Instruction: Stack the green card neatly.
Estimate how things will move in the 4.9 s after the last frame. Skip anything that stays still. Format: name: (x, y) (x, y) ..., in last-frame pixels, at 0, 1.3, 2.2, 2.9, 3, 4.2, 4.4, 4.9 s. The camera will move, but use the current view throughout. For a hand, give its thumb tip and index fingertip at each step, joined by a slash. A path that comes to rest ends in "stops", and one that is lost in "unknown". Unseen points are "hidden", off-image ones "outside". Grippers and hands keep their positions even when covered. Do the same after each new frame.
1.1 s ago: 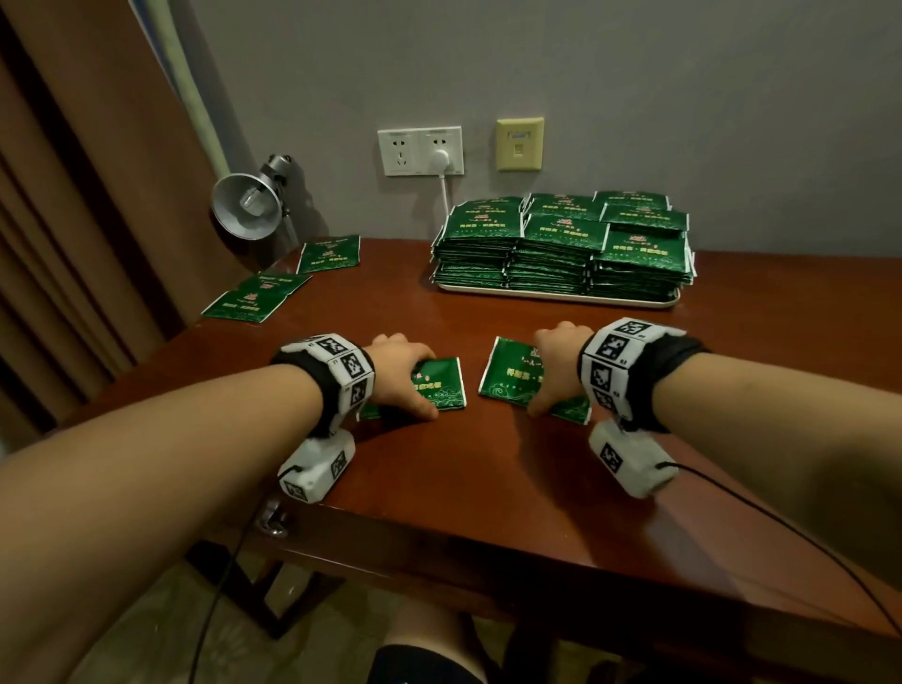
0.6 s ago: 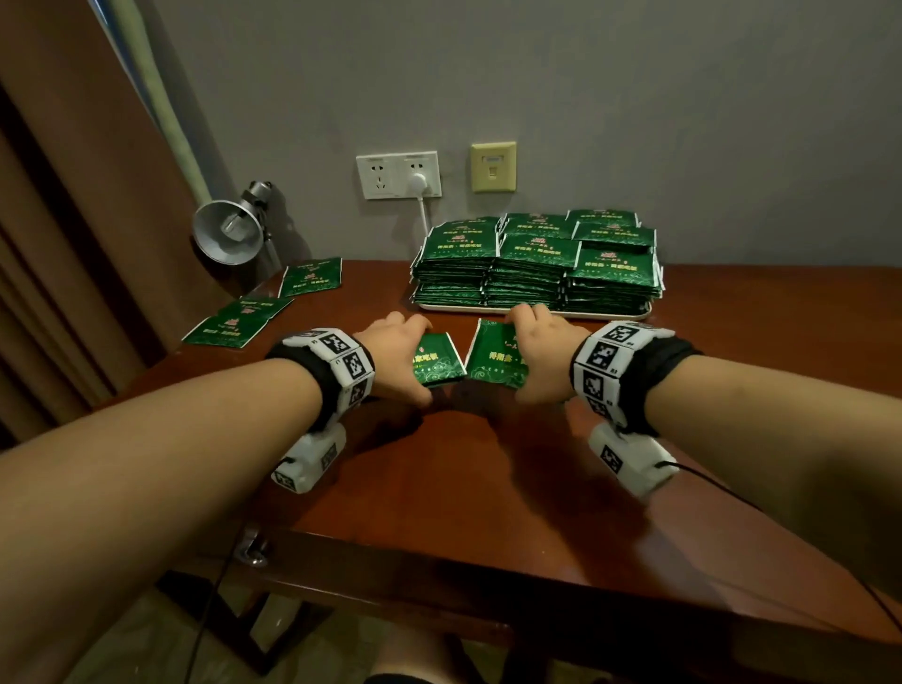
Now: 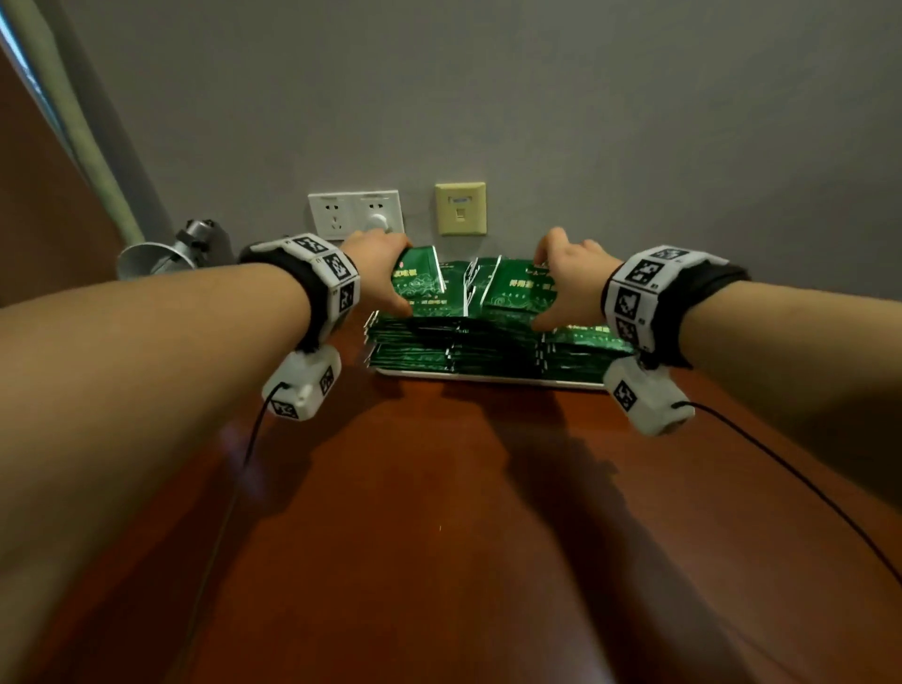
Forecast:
green packet: (530, 288) (420, 294) hidden hidden hidden hidden hidden hidden
pair of green packets: (147, 392) (147, 392) (147, 392) (164, 369) (164, 368) (206, 437) (270, 476) (434, 594)
green packet: (252, 330) (252, 330) (252, 330) (241, 329) (241, 329) (306, 418) (374, 446) (538, 527)
left hand: (418, 315)/(405, 256) (367, 317)/(368, 284) (191, 421)/(179, 396) (198, 402)/(196, 374) (198, 400)/(196, 374) (245, 497)/(258, 445) (320, 554)/(329, 482) (454, 611)/(464, 516)
right hand: (526, 327)/(547, 267) (444, 326)/(431, 268) (269, 383)/(277, 352) (272, 351)/(275, 347) (269, 350)/(275, 345) (353, 439)/(362, 445) (433, 455)/(440, 464) (600, 571)/(649, 594)

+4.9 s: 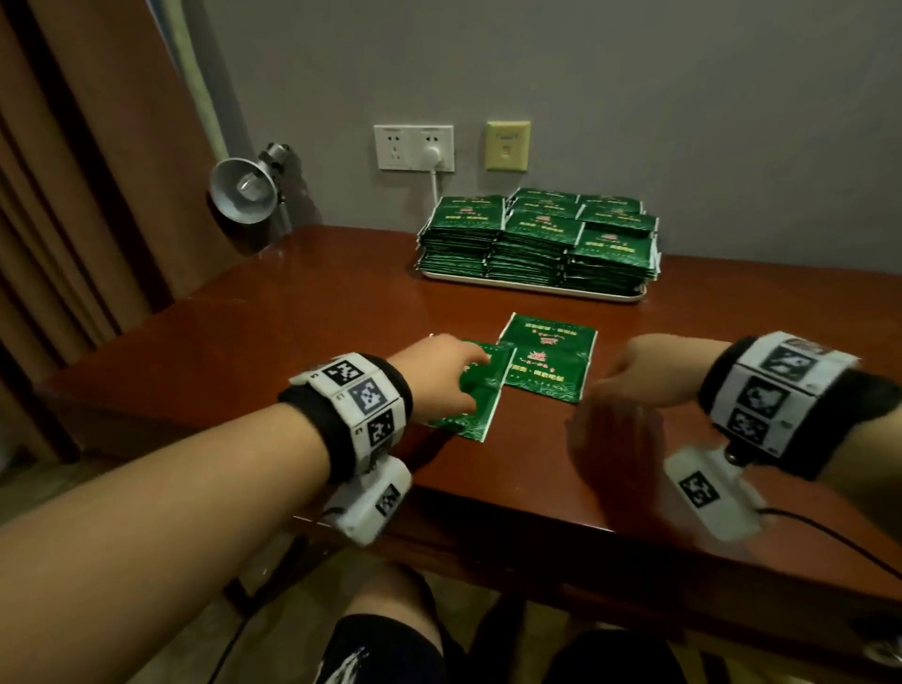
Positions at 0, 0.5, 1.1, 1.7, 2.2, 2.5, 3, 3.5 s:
pair of green packets: (468, 386) (465, 383) (458, 373) (448, 374) (469, 364) (471, 351) (458, 203) (476, 183)
green packet: (545, 355) (544, 356) (562, 329) (575, 368) (564, 359) (568, 361) (564, 241) (498, 145)
left hand: (480, 400)/(492, 351) (466, 427)/(464, 344) (462, 361)/(462, 354) (454, 306)/(427, 333) (480, 392)/(467, 346) (483, 395)/(475, 325) (459, 245)/(454, 188) (474, 206)/(486, 171)
right hand: (586, 387)/(619, 404) (514, 387)/(548, 334) (565, 320)/(575, 302) (555, 358)/(583, 332) (540, 386)/(564, 336) (548, 408)/(557, 327) (551, 274)/(553, 206) (487, 161)/(497, 134)

